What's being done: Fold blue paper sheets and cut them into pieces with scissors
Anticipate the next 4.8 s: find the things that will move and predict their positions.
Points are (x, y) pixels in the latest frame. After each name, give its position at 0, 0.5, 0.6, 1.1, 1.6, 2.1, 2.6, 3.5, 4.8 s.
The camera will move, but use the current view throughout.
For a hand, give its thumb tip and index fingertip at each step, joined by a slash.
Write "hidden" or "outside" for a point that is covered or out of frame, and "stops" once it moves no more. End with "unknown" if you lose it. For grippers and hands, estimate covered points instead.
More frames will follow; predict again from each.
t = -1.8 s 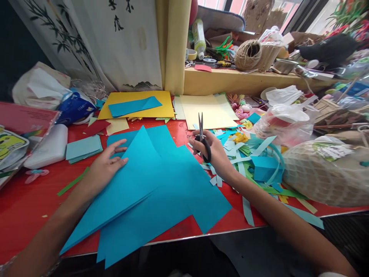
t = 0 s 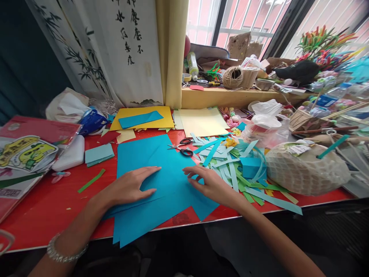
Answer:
creased blue paper sheet: (147, 183) (152, 178) (152, 177) (139, 171) (141, 174) (151, 188) (160, 209) (159, 181) (170, 154)
left hand: (155, 190)/(162, 168) (158, 196)/(164, 171) (159, 199)/(165, 172) (125, 150)/(119, 142) (119, 158)/(121, 152) (120, 210)/(122, 192) (147, 217)/(168, 202) (161, 154)/(160, 159) (155, 146)/(152, 144)
right hand: (190, 180)/(181, 174) (182, 180)/(176, 172) (179, 180)/(173, 170) (164, 203)/(160, 170) (162, 205)/(161, 175) (178, 213)/(161, 202) (207, 206)/(184, 209) (187, 167)/(195, 173) (198, 143)/(193, 141)

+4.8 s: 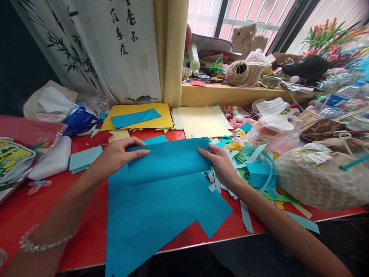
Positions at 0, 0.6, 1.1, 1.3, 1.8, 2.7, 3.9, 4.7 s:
creased blue paper sheet: (168, 161) (174, 154) (175, 155) stops
left hand: (151, 152)/(148, 148) (149, 142)/(147, 142) (147, 142)/(144, 143) stops
right hand: (200, 148)/(195, 145) (208, 141)/(204, 141) (211, 142)/(204, 139) (210, 142)/(204, 139) (213, 140)/(207, 143) (212, 140)/(209, 147) (212, 141)/(207, 141) (212, 141)/(208, 143)

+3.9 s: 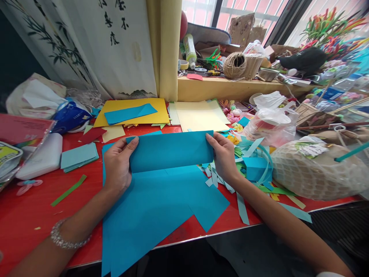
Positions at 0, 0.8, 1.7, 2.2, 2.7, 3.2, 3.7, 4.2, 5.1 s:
creased blue paper sheet: (171, 152) (172, 152) (172, 152) (171, 153) (171, 153) (172, 152) (165, 155) (155, 165) (161, 166)
right hand: (208, 135)/(203, 136) (209, 136)/(204, 138) (208, 136)/(206, 142) (209, 135)/(205, 140) (208, 135)/(206, 142) (209, 133)/(212, 146) (202, 138)/(203, 150) (187, 155)/(195, 163) (189, 155)/(198, 162)

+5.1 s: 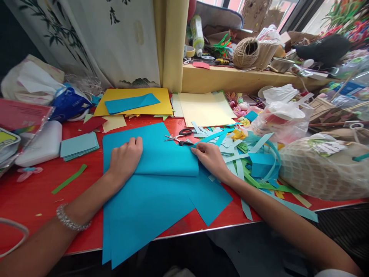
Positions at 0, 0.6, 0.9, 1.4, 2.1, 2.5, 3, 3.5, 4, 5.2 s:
left hand: (142, 143)/(138, 148) (148, 148)/(153, 146) (154, 160)/(165, 163) (154, 166)/(161, 156) (149, 162)/(156, 149) (146, 159)/(150, 144) (145, 159)/(150, 145) (145, 159)/(150, 144) (145, 159)/(149, 144) (128, 145)/(127, 139)
right hand: (193, 148)/(201, 156) (192, 148)/(202, 155) (192, 148)/(202, 155) (192, 148)/(201, 155) (193, 147)/(196, 155) (194, 147)/(198, 149) (128, 202)/(131, 175) (165, 198)/(161, 174) (198, 199)/(193, 174) (196, 136)/(190, 139)

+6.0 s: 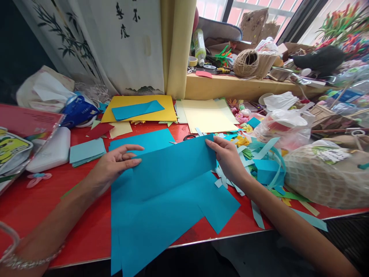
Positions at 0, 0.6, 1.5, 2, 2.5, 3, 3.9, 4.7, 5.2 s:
creased blue paper sheet: (172, 166) (180, 212) (193, 212) (195, 210) (195, 210) (190, 204) (162, 159) (143, 137) (189, 193)
left hand: (141, 159)/(142, 149) (193, 153)/(189, 157) (187, 152)/(185, 153) (196, 148)/(197, 150) (190, 142)/(189, 146) (191, 145)/(190, 147) (150, 117)/(150, 118) (125, 111)/(127, 110) (180, 142)/(182, 141)
right hand: (207, 140)/(208, 148) (194, 163)/(193, 167) (195, 153)/(193, 157) (196, 151)/(194, 157) (194, 154)/(192, 159) (191, 157)/(191, 161) (189, 162)/(191, 170) (204, 144)/(198, 148) (191, 151)/(187, 165)

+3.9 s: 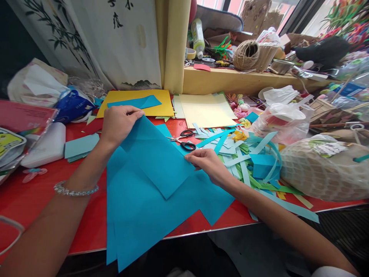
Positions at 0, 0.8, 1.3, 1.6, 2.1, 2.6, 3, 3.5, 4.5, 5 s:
creased blue paper sheet: (157, 154) (138, 133) (184, 187) (201, 203) (202, 205) (200, 203) (191, 189) (158, 157) (198, 199) (197, 199)
left hand: (144, 112)/(145, 112) (119, 105)/(121, 104) (176, 136)/(178, 136) (187, 147)/(187, 148) (189, 148)/(187, 151) (187, 145)/(184, 149) (174, 133)/(172, 137) (145, 116)/(142, 119) (184, 143)/(183, 146) (186, 143)/(183, 147)
right hand: (184, 156)/(187, 164) (199, 139)/(193, 142) (186, 146)/(182, 160) (186, 153)/(189, 163) (189, 150)/(186, 158) (189, 153)/(197, 163) (189, 153)/(199, 163) (187, 155)/(196, 165) (188, 150)/(190, 160) (188, 152)/(201, 162)

